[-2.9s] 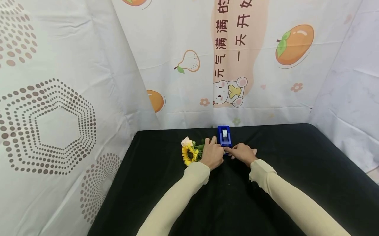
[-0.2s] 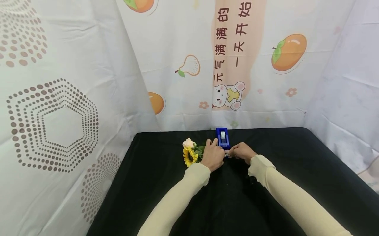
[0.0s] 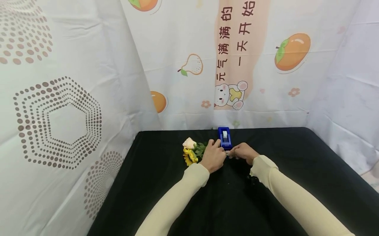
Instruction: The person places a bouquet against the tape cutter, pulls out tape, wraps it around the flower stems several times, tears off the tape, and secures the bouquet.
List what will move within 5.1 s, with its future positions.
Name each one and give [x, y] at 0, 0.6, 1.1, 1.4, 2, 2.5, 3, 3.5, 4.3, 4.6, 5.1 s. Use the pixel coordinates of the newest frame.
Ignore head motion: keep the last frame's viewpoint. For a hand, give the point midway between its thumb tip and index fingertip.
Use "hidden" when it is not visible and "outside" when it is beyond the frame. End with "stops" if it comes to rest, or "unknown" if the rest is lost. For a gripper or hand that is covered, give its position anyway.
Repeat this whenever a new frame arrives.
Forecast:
bouquet of sunflower, red and peach flowers: [200, 151] [198, 153] [199, 150] [200, 149] [199, 149] [203, 146] [206, 141] [208, 140] [221, 135] [225, 133] [228, 133]
left hand: [226, 158] [227, 160] [226, 159] [227, 159] [228, 160] [230, 158] [229, 156] [230, 156] [220, 155] [222, 150] [228, 146]
right hand: [232, 155] [230, 155] [231, 156] [231, 159] [230, 158] [231, 161] [229, 162] [231, 161] [235, 153] [239, 151] [242, 151]

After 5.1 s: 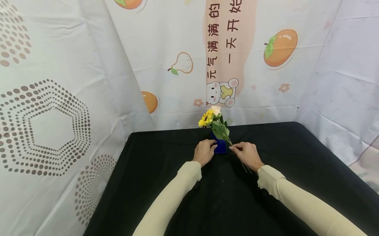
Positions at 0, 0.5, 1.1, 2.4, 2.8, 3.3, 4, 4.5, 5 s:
bouquet of sunflower, red and peach flowers: [220, 130] [220, 131] [225, 130] [244, 131] [250, 131] [262, 134] [268, 137] [271, 138] [274, 140]
right hand: [235, 148] [235, 149] [240, 148] [258, 149] [262, 149] [273, 152] [279, 156] [281, 156] [282, 159]

